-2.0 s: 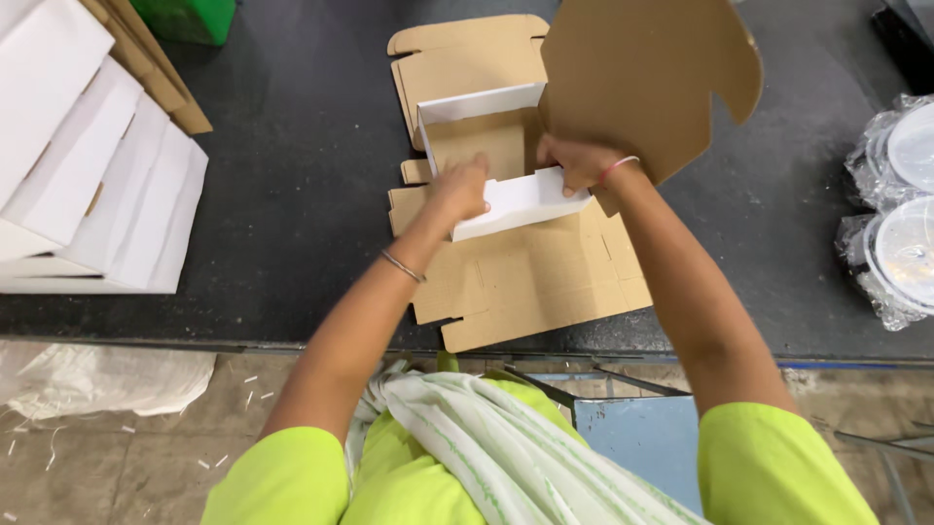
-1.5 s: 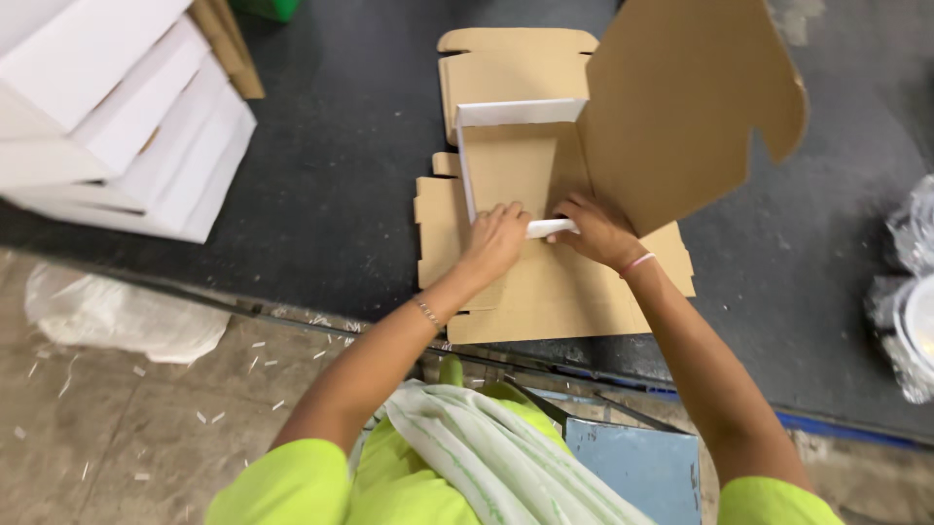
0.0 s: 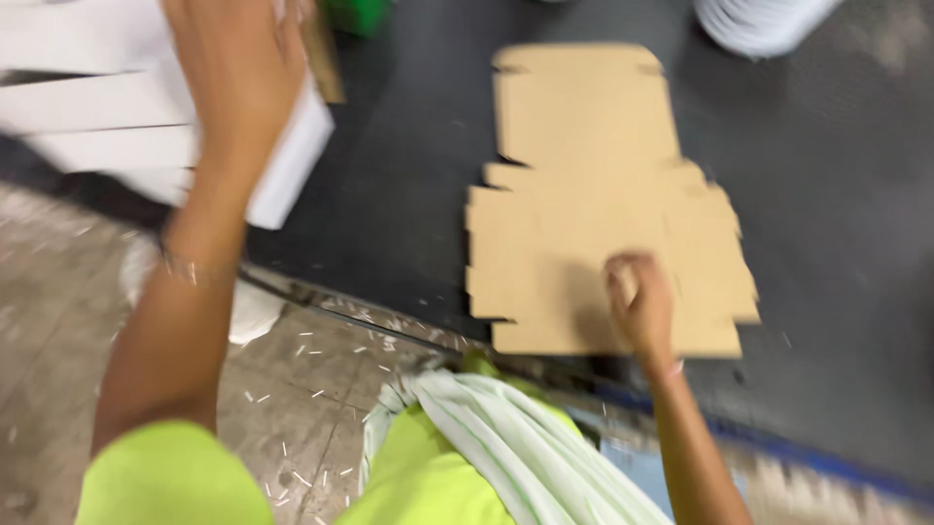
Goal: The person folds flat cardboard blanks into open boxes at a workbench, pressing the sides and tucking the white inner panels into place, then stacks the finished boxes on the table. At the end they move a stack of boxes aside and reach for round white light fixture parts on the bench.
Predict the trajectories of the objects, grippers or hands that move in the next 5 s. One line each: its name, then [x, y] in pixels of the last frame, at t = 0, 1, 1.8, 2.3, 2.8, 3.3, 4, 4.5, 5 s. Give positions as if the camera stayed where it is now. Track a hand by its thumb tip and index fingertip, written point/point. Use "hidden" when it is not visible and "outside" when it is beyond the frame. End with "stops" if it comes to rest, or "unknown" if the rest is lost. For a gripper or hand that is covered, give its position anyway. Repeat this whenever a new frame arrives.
white and brown cardboard box: [598, 211] [589, 230] [587, 229] [591, 223] [598, 216] [593, 211] [587, 225] [589, 223] [588, 232]
left hand: [342, 71]/[335, 30] [447, 242]/[447, 214] [447, 247]/[437, 225] [458, 253]/[455, 229] [514, 270]/[511, 233] [579, 320]/[572, 268] [532, 168]/[524, 167] [559, 199]/[557, 172] [535, 161]/[539, 165]
right hand: [615, 277]/[617, 267] [527, 312]/[544, 281] [713, 333]/[737, 318] [712, 333]/[711, 329] [686, 313]/[699, 293] [571, 312]/[605, 281] [671, 203]/[668, 207] [618, 230]/[650, 210] [688, 191]/[663, 213]

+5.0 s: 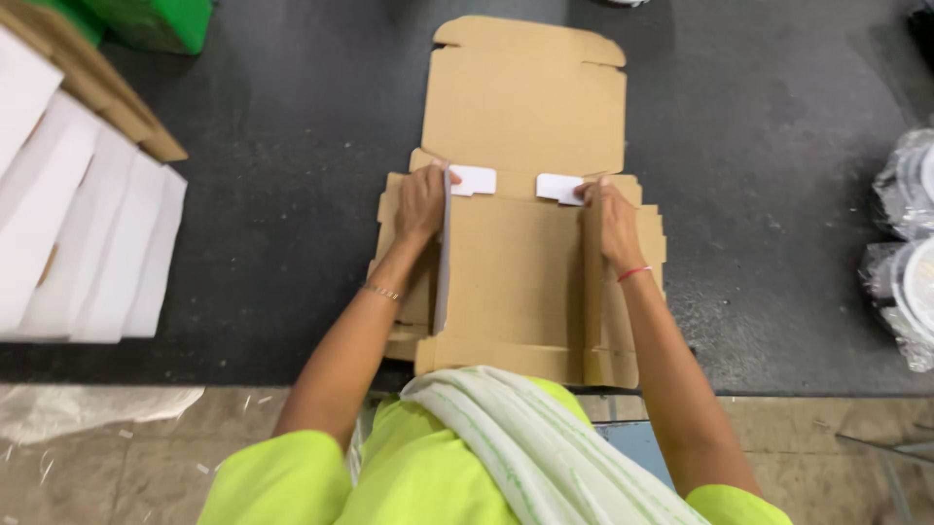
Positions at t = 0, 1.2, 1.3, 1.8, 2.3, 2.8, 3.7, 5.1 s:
left hand: [446, 172]/[451, 174] [462, 352]/[470, 317] [454, 341]/[462, 306] [360, 226]/[383, 212] [429, 118]/[461, 144] [434, 181]/[426, 170] [395, 190]/[436, 185] [445, 234]/[423, 210]
right hand: [604, 175]/[585, 198] [529, 384]/[536, 361] [517, 387]/[520, 359] [530, 335]/[518, 323] [529, 338]/[518, 329] [534, 350]/[518, 337] [530, 349]/[524, 336] [467, 351]/[483, 320]

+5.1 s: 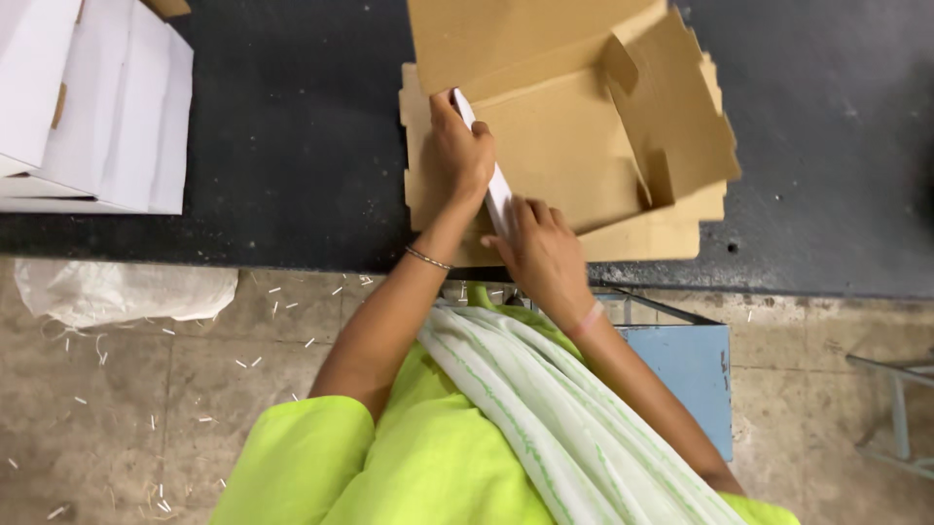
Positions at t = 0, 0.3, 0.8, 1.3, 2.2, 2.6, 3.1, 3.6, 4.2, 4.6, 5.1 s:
white and brown cardboard box: [562, 131] [616, 109] [641, 102] [653, 53] [618, 69] [596, 60] [595, 79] [578, 93] [373, 42] [286, 99] [322, 82]
white and brown cardboard box: [430, 182] [430, 182] [430, 182] [430, 182] [430, 182] [430, 182] [430, 182] [430, 182] [430, 182] [557, 117] [544, 110]
left hand: [477, 119]/[454, 91] [540, 213]/[523, 187] [569, 204]/[557, 182] [520, 110]/[539, 59] [559, 228]/[545, 177] [544, 166]/[534, 161] [553, 171]/[545, 154] [573, 158]/[548, 156] [437, 144]/[433, 123] [353, 147]/[340, 107] [350, 160]/[341, 104]
right hand: [501, 239]/[519, 208] [599, 221]/[591, 196] [583, 206]/[598, 198] [731, 192]/[721, 136] [664, 187]/[633, 156] [649, 148]/[630, 135] [596, 171]/[587, 135] [566, 163]/[587, 142] [542, 170]/[548, 146] [595, 167]/[609, 143] [687, 155]/[708, 151]

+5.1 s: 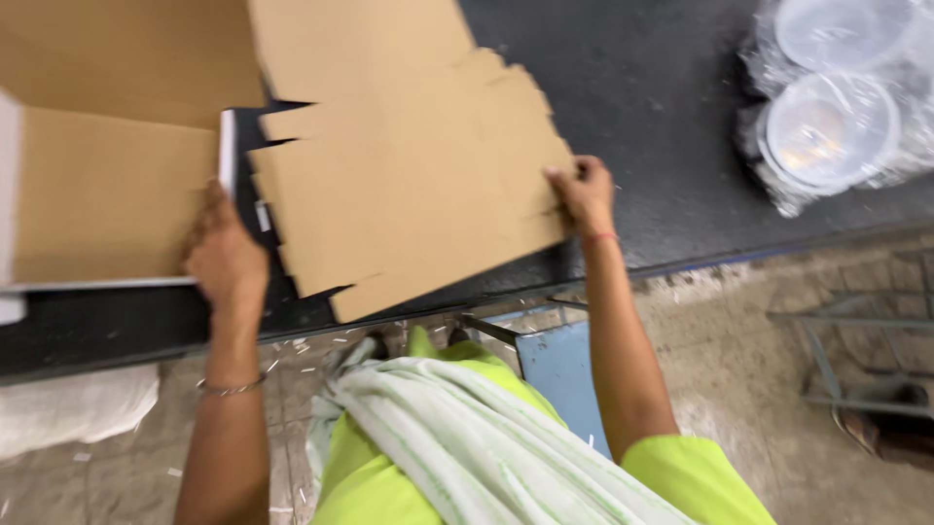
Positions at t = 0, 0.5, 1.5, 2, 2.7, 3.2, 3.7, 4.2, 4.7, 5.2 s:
white and brown cardboard box: [124, 168] [90, 213] stops
white and brown cardboard box: [401, 153] [508, 151] [474, 153] [475, 160] [475, 154] [471, 156] [479, 159] [465, 178] [463, 179] [464, 171]
left hand: [234, 233]/[211, 182] [329, 214]/[304, 191] [363, 233]/[367, 220] [503, 264]/[468, 211] [406, 113]/[392, 113] [432, 143]/[420, 113] [398, 90]/[401, 101] [322, 165]/[340, 155] [440, 329]/[442, 300] [418, 258]/[413, 223]
right hand: [552, 168]/[570, 161] [637, 198]/[655, 193] [597, 226]/[597, 213] [485, 242]/[512, 202] [549, 106]/[539, 115] [498, 145]/[526, 112] [549, 81]/[532, 108] [624, 167]/[600, 169] [501, 312]/[503, 297] [477, 295]/[465, 274]

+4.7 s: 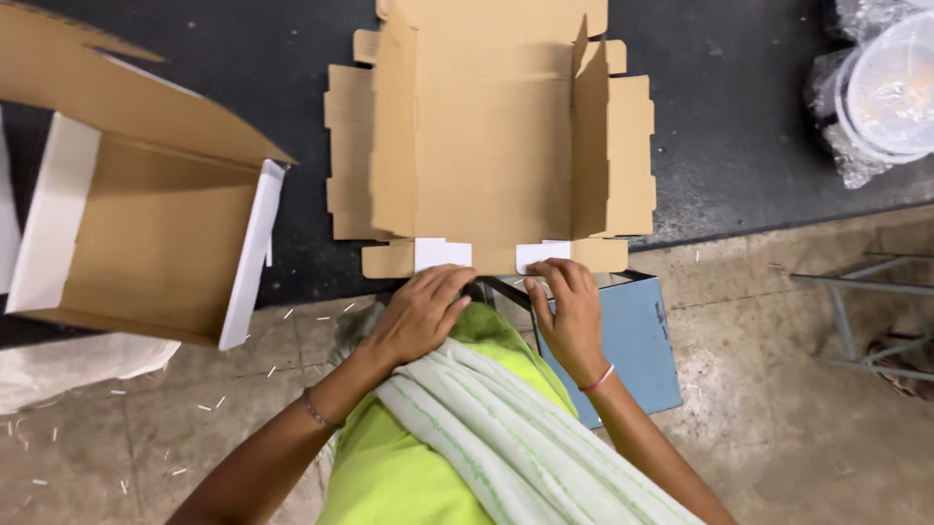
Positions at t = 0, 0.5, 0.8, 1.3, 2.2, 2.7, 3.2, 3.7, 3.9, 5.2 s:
white and brown cardboard box: [493, 139] [497, 132] [512, 108] [514, 100] [514, 126] [527, 129] [521, 120] [566, 90] [564, 85] [543, 87]
left hand: [465, 300]/[468, 270] [446, 229]/[440, 191] [352, 154]/[366, 125] outside/[467, 11] [419, 75]/[392, 63] [464, 107]/[413, 74] [441, 113]/[413, 82] [531, 182]/[523, 134] [521, 172]/[511, 141] [468, 173]/[462, 168]
right hand: [528, 284]/[532, 268] [505, 267]/[494, 245] [541, 229]/[530, 219] [540, 235]/[524, 222] [526, 243]/[480, 211] [510, 246]/[487, 234] [471, 233]/[493, 196] [548, 185]/[557, 170] [533, 179]/[553, 170] [595, 183]/[582, 150]

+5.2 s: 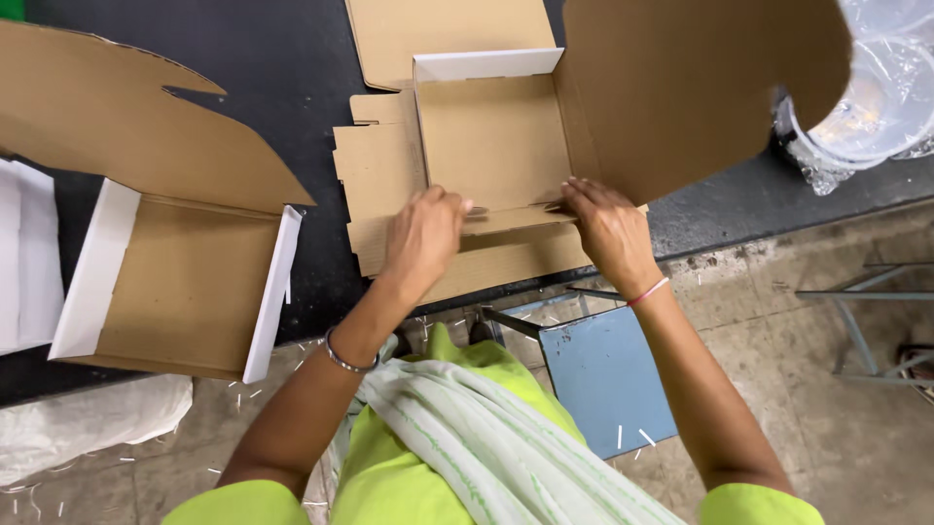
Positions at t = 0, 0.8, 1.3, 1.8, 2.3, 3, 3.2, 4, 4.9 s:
white and brown cardboard box: [182, 255] [182, 255] [182, 255] [182, 255] [182, 255] [182, 255] [182, 255] [186, 170] [275, 204]
white and brown cardboard box: [525, 131] [528, 124] [522, 126] [515, 116] [501, 191] [334, 250] [353, 273] [452, 243] [168, 198]
left hand: [464, 209]/[459, 206] [478, 192]/[459, 173] [505, 211]/[493, 199] [522, 204]/[500, 199] [428, 304]/[421, 282] [148, 425]/[109, 413] [201, 373]/[141, 365] [211, 253]/[141, 259] [186, 344]/[145, 331]
right hand: [581, 210]/[565, 182] [555, 194]/[545, 163] [517, 216]/[525, 187] [513, 206]/[525, 189] [532, 279]/[506, 277] [386, 355]/[355, 359] [405, 364]/[371, 372] [507, 375]/[457, 369] [289, 179]/[303, 149]

